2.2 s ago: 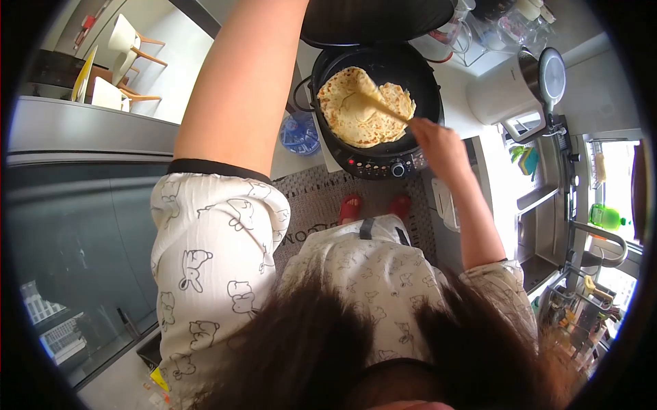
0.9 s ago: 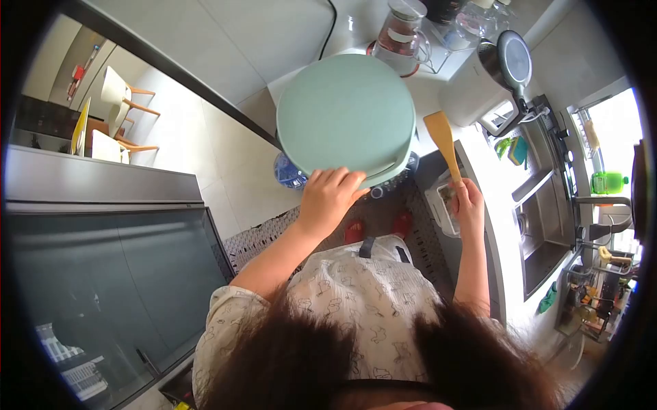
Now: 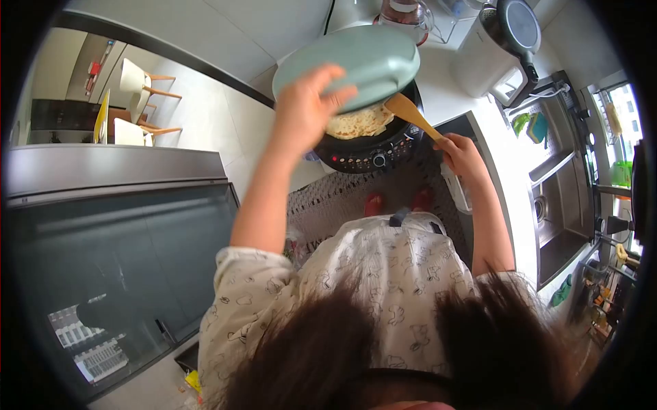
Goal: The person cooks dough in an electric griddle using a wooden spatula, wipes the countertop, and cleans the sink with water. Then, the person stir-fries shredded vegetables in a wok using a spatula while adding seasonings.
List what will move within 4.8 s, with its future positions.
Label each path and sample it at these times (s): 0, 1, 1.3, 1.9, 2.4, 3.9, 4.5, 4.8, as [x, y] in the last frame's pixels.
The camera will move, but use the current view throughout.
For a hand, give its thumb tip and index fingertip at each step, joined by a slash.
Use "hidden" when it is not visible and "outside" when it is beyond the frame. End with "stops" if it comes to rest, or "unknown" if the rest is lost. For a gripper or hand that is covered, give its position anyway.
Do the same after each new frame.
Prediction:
wooden spatula: [413, 116] [442, 87] stops
mint green griddle lid: [347, 70] [344, 83] [360, 86] stops
green cleaning cloth: hidden [564, 295] [564, 295] [552, 297] [571, 279] [465, 406] [466, 399] [482, 385]
left hand: [355, 91]/[340, 76] [368, 153]/[364, 141] [406, 155]/[408, 131] [530, 301]/[537, 298] [542, 300]/[548, 294] [510, 357]/[514, 358] [515, 347]/[517, 352] [515, 347]/[517, 352]
right hand: [444, 140]/[439, 150] [448, 154]/[465, 139] [507, 277]/[519, 268] [546, 304]/[554, 297] [567, 281]/[571, 278] [463, 407]/[463, 408] [461, 396]/[465, 401] [477, 385]/[482, 388]

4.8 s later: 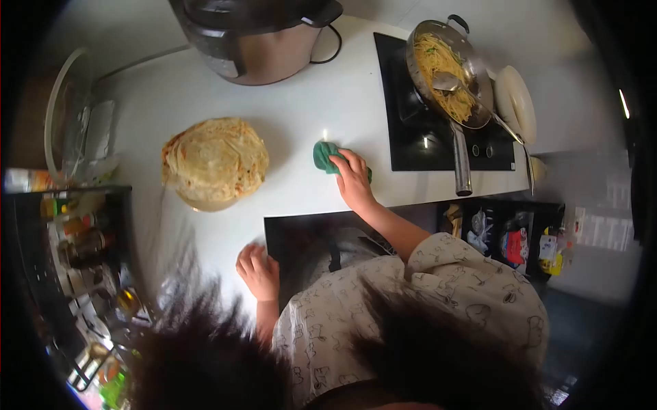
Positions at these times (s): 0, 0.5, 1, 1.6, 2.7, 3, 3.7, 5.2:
green cleaning cloth: [331, 157] [361, 64] [242, 203] [176, 324] [191, 281] stops
round metal sink strainer: [216, 337] [216, 337] [216, 337] [216, 337] [216, 337] [216, 337] [217, 347] outside
steel wool scrubber: [238, 321] [238, 321] [238, 321] [238, 321] [238, 321] [250, 335] hidden hidden
left hand: [268, 260]/[262, 248] [284, 313]/[279, 307] [273, 366]/[268, 364] [277, 401]/[272, 400] [281, 400]/[276, 401] [279, 400]/[275, 403] [280, 398]/[276, 400] [323, 404]/[319, 397]
right hand: [343, 175]/[333, 158] [364, 81]/[362, 67] [254, 239]/[238, 231] [184, 357]/[171, 359] [221, 342]/[222, 339] [247, 346]/[249, 343] [223, 346]/[222, 345] [308, 409]/[311, 408]

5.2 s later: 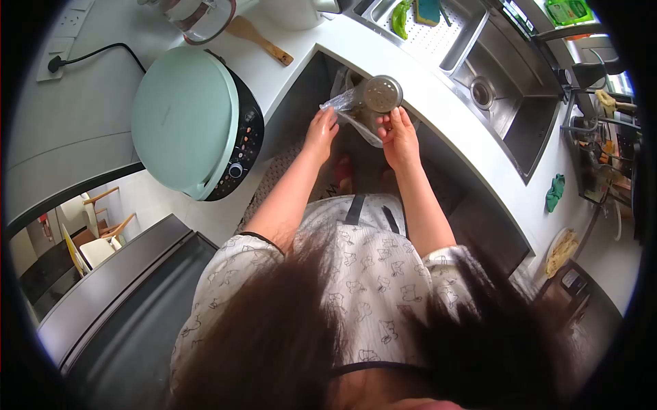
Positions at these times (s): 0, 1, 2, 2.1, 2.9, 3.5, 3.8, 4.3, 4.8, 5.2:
round metal sink strainer: [382, 94] [427, 96] [484, 93] stops
pull-out faucet spray head: [587, 75] [587, 75] [587, 75] [587, 75] [588, 60] outside outside outside outside outside
perforated steel drain tray: [431, 26] [431, 26] [431, 26] [431, 26] [431, 26] [431, 26] [438, 26] [497, 82] [510, 100] [508, 95]
thin green vegetable stalk: [444, 13] [444, 13] [444, 13] [444, 13] [444, 13] [444, 13] [444, 13] [505, 71] [519, 90] [518, 88]
left hand: [330, 108]/[331, 106] [346, 116]/[337, 104] [416, 135]/[400, 112] [409, 132]/[398, 113] [597, 72]/[593, 59] outside outside outside outside outside
right hand: [396, 108]/[390, 111] [443, 115]/[437, 115] [492, 116]/[490, 101] [502, 110]/[503, 96] [574, 67]/[562, 54] [518, 54]/[527, 37] [465, 33]/[465, 34] [527, 103]/[522, 101] [540, 126]/[535, 122] [539, 122]/[535, 119]

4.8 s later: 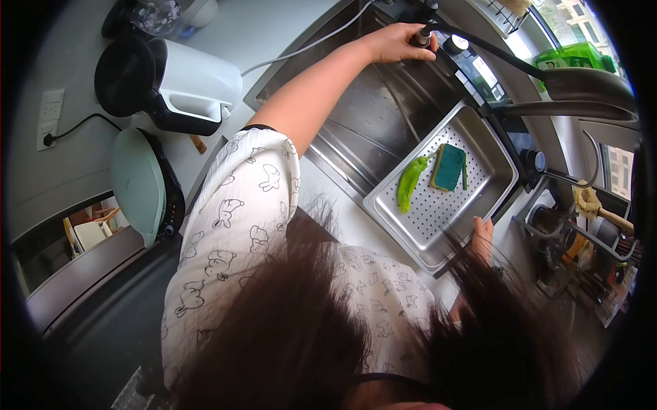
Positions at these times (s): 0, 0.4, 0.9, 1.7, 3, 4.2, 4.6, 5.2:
pull-out faucet spray head: [419, 40] [395, 30] [348, 55] [402, 86] [373, 66] [412, 97] [460, 99] [397, 59]
perforated steel drain tray: [441, 187] [439, 182] [436, 180] [445, 188] [426, 160] [460, 208] [474, 223] [431, 186]
thin green vegetable stalk: [464, 171] [462, 170] [458, 165] [465, 175] [444, 139] [479, 198] [471, 188] [455, 170]
left hand: [434, 61]/[432, 52] [400, 50]/[399, 40] [360, 74]/[360, 63] [411, 96]/[415, 85] [379, 82]/[383, 68] [421, 110]/[425, 100] [469, 122]/[473, 107] [402, 77]/[408, 61]
right hand: [476, 219]/[473, 212] [475, 216]/[473, 210] [473, 212]/[471, 206] [481, 220]/[481, 213] [469, 188]/[467, 179] [488, 243]/[490, 233] [497, 261]/[501, 251] [473, 215]/[473, 205]

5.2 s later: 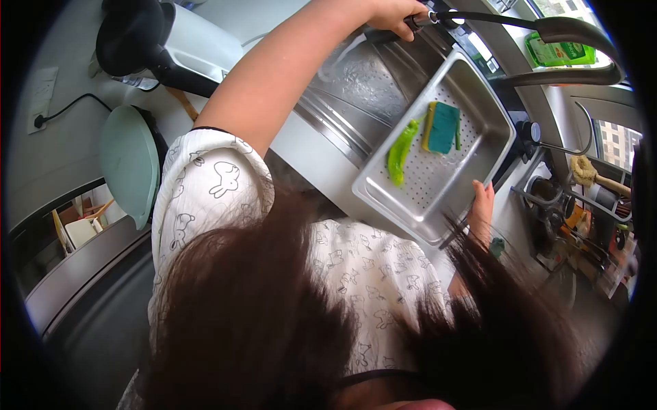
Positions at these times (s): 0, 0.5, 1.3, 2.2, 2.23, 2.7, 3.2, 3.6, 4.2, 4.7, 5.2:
pull-out faucet spray head: [398, 28] outside [450, 86] [498, 76] [498, 76] [478, 45] stops
perforated steel drain tray: [435, 149] [379, 84] [347, 62] stops
thin green vegetable stalk: [458, 131] [413, 69] hidden hidden hidden [464, 64] [404, 50] [376, 46] [256, 168] hidden hidden
left hand: [406, 38]/[411, 25] [407, 8]/outside [464, 92]/[468, 83] [528, 81]/[525, 61] [528, 81]/[524, 60] [472, 3]/outside [378, 51]/[370, 48] [380, 67]/[370, 66] [256, 176]/[255, 183] [280, 175]/[281, 171] [298, 185]/[300, 182]
right hand: [475, 181]/[474, 171] [420, 108]/[421, 100] [423, 97]/[414, 94] [475, 78]/[471, 76] [474, 77]/[469, 75] [423, 138]/[423, 142] [417, 133]/[417, 134] [444, 169]/[442, 172] [275, 181]/[276, 173] [438, 172]/[441, 167] [462, 152]/[460, 151]

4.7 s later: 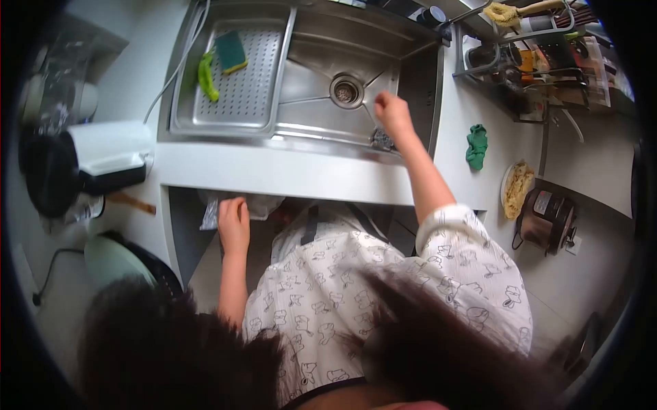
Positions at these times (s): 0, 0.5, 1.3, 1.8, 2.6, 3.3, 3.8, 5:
green cleaning cloth: [476, 147] [476, 147] [476, 147] [476, 147] [390, 164] [397, 148] [472, 150] [472, 150]
steel wool scrubber: [382, 138] [382, 138] [382, 138] [365, 118] hidden hidden hidden hidden
left hand: [243, 205]/[242, 202] [261, 203]/[262, 199] [242, 229]/[244, 225] [231, 247]/[232, 241] [266, 238]/[267, 231] [255, 262]/[258, 257] [363, 253]/[366, 249] [485, 321]/[496, 320]
right hand: [375, 107]/[375, 100] [389, 77]/[388, 78] [404, 130]/[401, 125] [376, 126]/[373, 121] [379, 160]/[384, 140] [397, 159]/[399, 148] [433, 267]/[447, 257] [494, 349]/[494, 345]

